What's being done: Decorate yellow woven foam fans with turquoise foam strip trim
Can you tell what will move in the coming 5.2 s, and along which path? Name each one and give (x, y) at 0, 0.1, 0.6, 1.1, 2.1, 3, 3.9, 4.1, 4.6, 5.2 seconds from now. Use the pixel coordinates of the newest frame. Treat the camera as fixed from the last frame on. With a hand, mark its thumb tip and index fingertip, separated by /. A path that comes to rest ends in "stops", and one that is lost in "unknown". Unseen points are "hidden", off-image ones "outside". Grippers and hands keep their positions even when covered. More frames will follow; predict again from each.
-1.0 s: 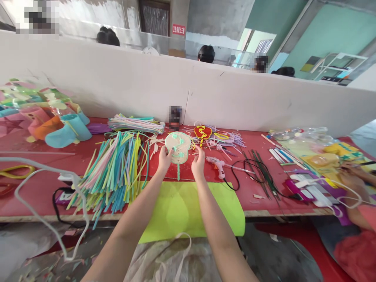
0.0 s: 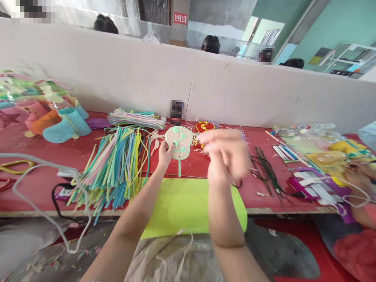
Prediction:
yellow woven fan with turquoise trim: (179, 142) (179, 142) (178, 141) (172, 134) (188, 140) (187, 136) (179, 143) stops

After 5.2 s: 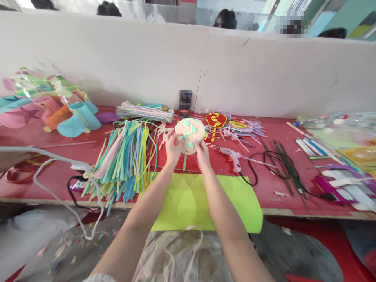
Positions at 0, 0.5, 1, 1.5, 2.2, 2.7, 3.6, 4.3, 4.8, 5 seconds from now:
yellow woven fan with turquoise trim: (189, 136) (189, 136) (196, 142) (189, 141) (190, 149) stops
pink hot glue gun: (233, 157) (233, 157) (233, 157) (233, 157) (233, 157) (230, 154) (231, 150) (206, 138) (210, 140) (216, 138)
left hand: (184, 139)/(182, 136) (184, 138)/(177, 131) (191, 143)/(187, 139) (186, 143)/(181, 141) (183, 144)/(184, 142) stops
right hand: (197, 141)/(195, 136) (197, 141)/(194, 138) (205, 139)/(202, 135) (200, 142)/(204, 138) (204, 148)/(203, 146) (234, 152)/(237, 154) (231, 152)/(235, 159) (204, 144)/(212, 144) (208, 148)/(217, 145) (213, 146)/(222, 143)

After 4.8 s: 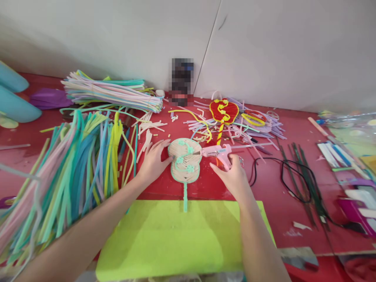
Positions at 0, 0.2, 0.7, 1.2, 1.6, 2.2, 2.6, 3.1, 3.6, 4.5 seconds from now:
pink hot glue gun: (219, 154) (229, 150) (228, 151) (226, 151) (225, 152) (218, 147) (208, 149) (206, 149) stops
left hand: (172, 157)/(173, 143) (173, 159)/(175, 145) (175, 160)/(176, 158) (178, 161)/(179, 161) (174, 157)/(174, 157) (169, 153)/(171, 153) (175, 157)/(175, 157) (173, 157)/(174, 155) (174, 157)/(177, 156) (175, 159)/(177, 158)
right hand: (213, 165)/(226, 157) (221, 162)/(234, 156) (223, 161)/(234, 156) (221, 162)/(233, 157) (220, 162)/(231, 157) (214, 158)/(225, 149) (209, 160)/(216, 150) (207, 161)/(214, 150) (208, 161)/(216, 150) (206, 163)/(212, 153)

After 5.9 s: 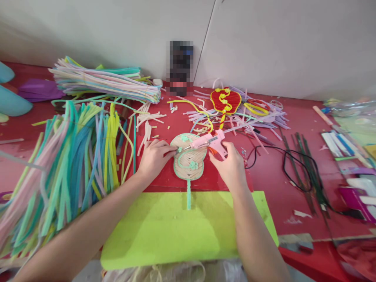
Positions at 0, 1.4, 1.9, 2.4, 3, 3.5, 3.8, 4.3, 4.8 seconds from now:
pink hot glue gun: (211, 141) (248, 140) (245, 143) stops
left hand: (175, 152)/(177, 150) (173, 147)/(171, 137) (177, 151)/(180, 146) (180, 153)/(182, 147) (176, 150)/(179, 143) (174, 147)/(171, 142) (176, 144)/(172, 139) (178, 149)/(175, 145) (176, 149)/(174, 145)
right hand: (211, 153)/(220, 143) (240, 147)/(250, 147) (241, 144)/(246, 143) (199, 159)/(203, 153) (199, 159)/(203, 154) (205, 155)/(210, 148) (207, 152)/(215, 143) (205, 152)/(214, 143) (206, 152)/(215, 138)

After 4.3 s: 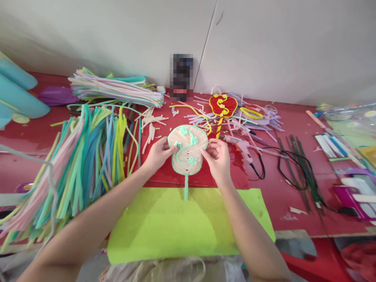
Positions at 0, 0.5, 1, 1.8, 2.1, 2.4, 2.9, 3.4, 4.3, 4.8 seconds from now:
yellow woven fan with turquoise trim: (187, 150) (187, 149) (188, 150) (189, 131) (193, 125) (199, 129) (193, 159) (190, 160) stops
turquoise strip: (140, 144) (140, 144) (140, 144) (140, 144) (140, 144) (140, 144) (140, 144) (140, 144) (138, 136) hidden
left hand: (179, 146)/(176, 144) (178, 146)/(176, 143) (178, 144)/(177, 142) (179, 138)/(178, 127) (171, 125)/(178, 121) (181, 136)/(185, 128) (188, 163)/(185, 155) (171, 156)/(169, 141) (132, 157)/(136, 157) unknown
right hand: (204, 149)/(212, 141) (204, 149)/(213, 138) (204, 150)/(204, 147) (207, 152)/(204, 147) (194, 160)/(192, 160) (197, 171)/(189, 171) (209, 178)/(204, 173) (219, 165)/(218, 158) (217, 170)/(219, 156) (234, 171)/(228, 159)

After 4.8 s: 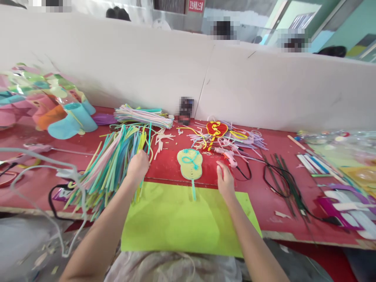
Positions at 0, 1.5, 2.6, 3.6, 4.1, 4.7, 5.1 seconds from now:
turquoise strip: hidden (217, 161) (215, 145) (211, 154) (212, 153) (219, 150) (214, 138)
right hand: (219, 168)/(216, 162) (196, 161)/(193, 161) (192, 167)/(192, 168) (194, 166)/(193, 167) (197, 164)/(195, 166) (193, 166)/(192, 165) (193, 166)/(191, 170)

